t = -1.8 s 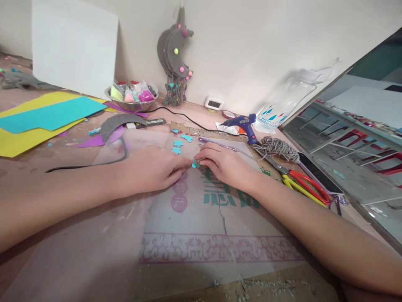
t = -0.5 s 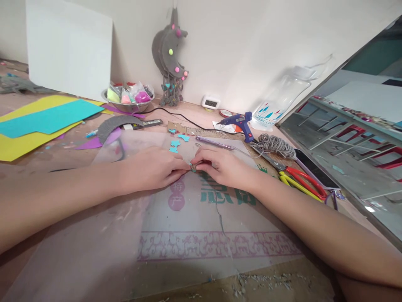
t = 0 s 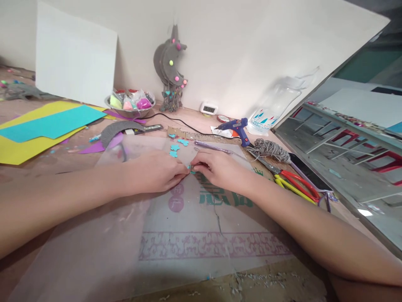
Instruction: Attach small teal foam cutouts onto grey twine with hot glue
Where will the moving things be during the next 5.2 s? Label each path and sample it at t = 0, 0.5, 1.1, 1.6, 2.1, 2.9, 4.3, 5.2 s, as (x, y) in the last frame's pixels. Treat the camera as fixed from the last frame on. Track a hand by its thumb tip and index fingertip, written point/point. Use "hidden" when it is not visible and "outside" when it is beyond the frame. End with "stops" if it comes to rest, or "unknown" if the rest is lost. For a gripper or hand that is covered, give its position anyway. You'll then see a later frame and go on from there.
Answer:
purple pen: (212, 148) (212, 148) (212, 148) (212, 148) (212, 148) (212, 148) (209, 146) (234, 159)
small teal foam flower cutout: (192, 171) (192, 169) (191, 168) (193, 167) (193, 167) (193, 167) (196, 155) (187, 158)
right hand: (199, 166)/(192, 168) (199, 166)/(191, 168) (199, 168)/(194, 170) (201, 164)/(197, 165) (197, 144)/(202, 144) (210, 135)/(212, 142) (218, 147)/(218, 148) (208, 160)/(201, 166)

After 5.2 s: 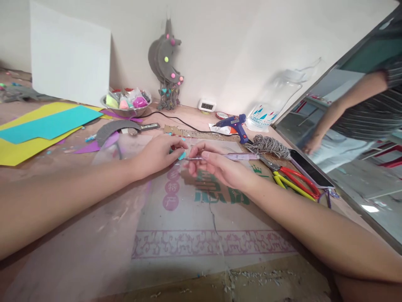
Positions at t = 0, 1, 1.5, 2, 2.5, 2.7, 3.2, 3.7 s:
purple pen: (227, 157) (216, 170) (219, 151) (219, 158) (219, 157) (219, 153) (213, 148) (212, 148)
small teal foam flower cutout: (182, 156) (183, 160) (184, 160) (187, 164) stops
left hand: (183, 150)/(187, 152) (173, 164)/(179, 165) (173, 165)/(179, 166) stops
right hand: (201, 158)/(194, 164) (194, 159)/(188, 154) (196, 141)/(189, 145) (193, 147)/(190, 149) (195, 150)/(192, 147) (191, 148)/(193, 150) (187, 151)/(196, 156) (186, 153)/(194, 157)

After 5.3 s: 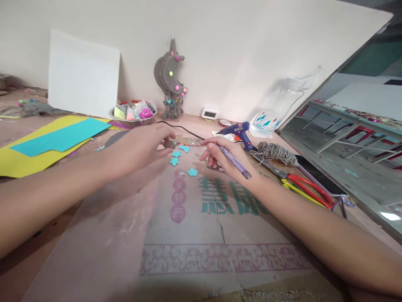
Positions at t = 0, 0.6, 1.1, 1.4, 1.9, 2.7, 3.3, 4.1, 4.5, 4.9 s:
purple pen: (232, 159) (215, 174) (209, 180) (210, 179) (206, 182) (205, 180) (204, 181) (205, 181) (208, 183) (210, 178)
left hand: (170, 149)/(172, 143) (183, 174)/(179, 176) (183, 181)/(181, 179) (184, 181)/(183, 181) (184, 179)/(182, 177) (183, 179)/(180, 177) (183, 179)/(179, 177) (183, 181)/(184, 179) stops
right hand: (208, 145)/(200, 145) (201, 165)/(197, 162) (196, 171)/(194, 169) (197, 172)/(195, 170) (196, 173)/(195, 173) (197, 171)/(193, 170) (198, 171)/(194, 171) (198, 171)/(193, 172) (202, 172)/(195, 173) (206, 170)/(199, 170)

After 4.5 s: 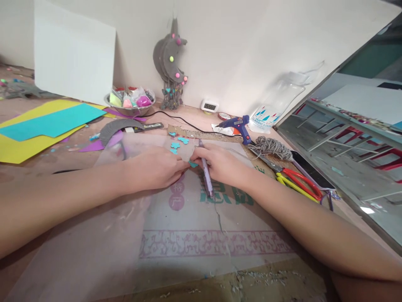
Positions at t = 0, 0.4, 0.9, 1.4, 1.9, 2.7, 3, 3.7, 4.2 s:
purple pen: (207, 174) (209, 169) (205, 164) (205, 161) (207, 161) (198, 179) (202, 177) (199, 175) (199, 179)
left hand: (182, 171)/(183, 170) (182, 170)/(185, 169) (183, 163)/(187, 162) (185, 169)/(189, 169) (181, 166)/(186, 168) (176, 169)/(183, 167) (177, 170)/(179, 170) (182, 169)/(177, 169) (181, 174)/(178, 174)
right hand: (202, 164)/(194, 164) (205, 161)/(199, 161) (202, 157)/(200, 154) (198, 153)/(200, 149) (198, 155)/(203, 152) (203, 171)/(194, 169) (202, 170)/(196, 167) stops

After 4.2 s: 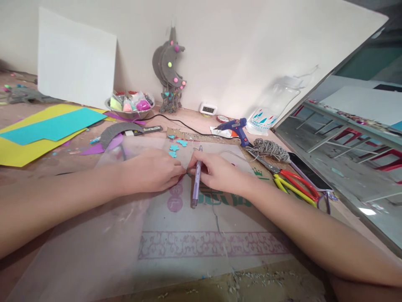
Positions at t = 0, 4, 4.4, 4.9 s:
purple pen: (197, 180) (202, 162) (198, 165) (208, 158)
small teal foam flower cutout: (188, 172) hidden hidden (192, 164)
right hand: (197, 172)/(192, 171) (195, 152)/(199, 149) (188, 156)/(196, 154) (197, 148)/(203, 151)

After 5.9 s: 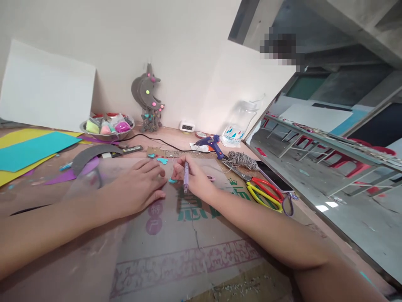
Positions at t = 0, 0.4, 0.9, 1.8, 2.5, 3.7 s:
purple pen: (186, 175) (189, 172) (191, 170) (196, 168) (198, 167) (192, 167)
right hand: (175, 165)/(178, 167) (176, 162)/(180, 166) (178, 161)/(176, 166) (170, 170)/(179, 174) (171, 170)/(180, 174) (171, 176)/(178, 176)

